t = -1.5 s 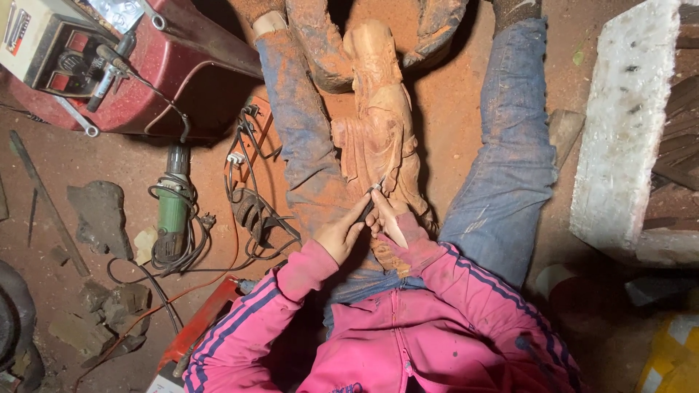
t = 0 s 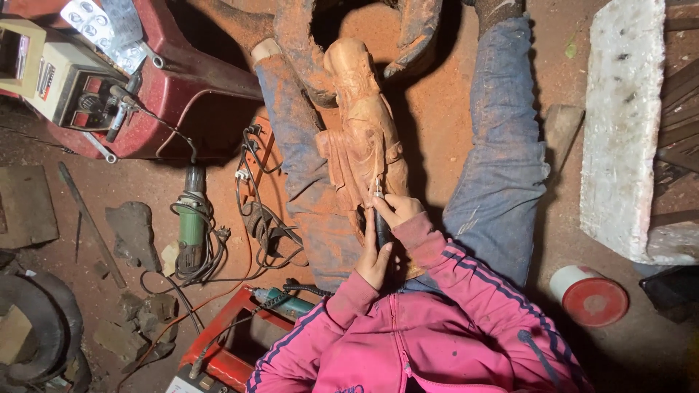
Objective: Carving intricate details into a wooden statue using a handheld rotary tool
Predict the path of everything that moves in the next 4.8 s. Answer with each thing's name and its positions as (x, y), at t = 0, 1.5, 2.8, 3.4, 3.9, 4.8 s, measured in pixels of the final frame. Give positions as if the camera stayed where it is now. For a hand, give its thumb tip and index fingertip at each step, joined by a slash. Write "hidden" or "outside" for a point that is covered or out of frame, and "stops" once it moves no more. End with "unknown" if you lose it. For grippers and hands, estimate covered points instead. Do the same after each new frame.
left hand: (388, 241)/(369, 206) (390, 235)/(368, 202) (387, 220)/(370, 188) (382, 225)/(369, 196) (381, 221)/(368, 189) (383, 234)/(372, 201)
right hand: (372, 198)/(387, 219) (369, 191)/(387, 211) (369, 178)/(386, 194) (364, 185)/(384, 199) (368, 179)/(380, 194) (371, 192)/(381, 211)

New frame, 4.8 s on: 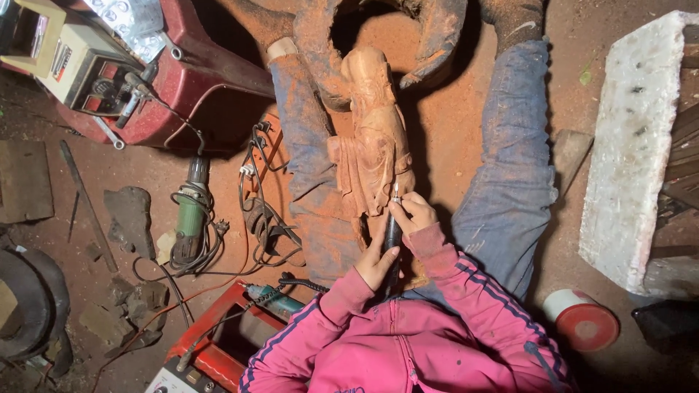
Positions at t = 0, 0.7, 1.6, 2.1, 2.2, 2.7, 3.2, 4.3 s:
black handheld rotary carving tool: (392, 235) (389, 252) (386, 244) (375, 249) (373, 248) (357, 267) (356, 283) (354, 274)
left hand: (396, 246)/(387, 211) (391, 268)/(384, 232) (388, 268)/(384, 226) (372, 278)/(372, 238) (367, 281)/(371, 241) (354, 287)/(348, 259) (361, 292)/(369, 275) (364, 277)/(369, 269)
right hand: (387, 203)/(396, 222) (386, 226)/(394, 243) (394, 211)/(397, 223) (389, 220)/(379, 230) (390, 218)/(384, 234) (375, 219)/(365, 210) (368, 236)/(364, 253) (363, 223)/(357, 248)

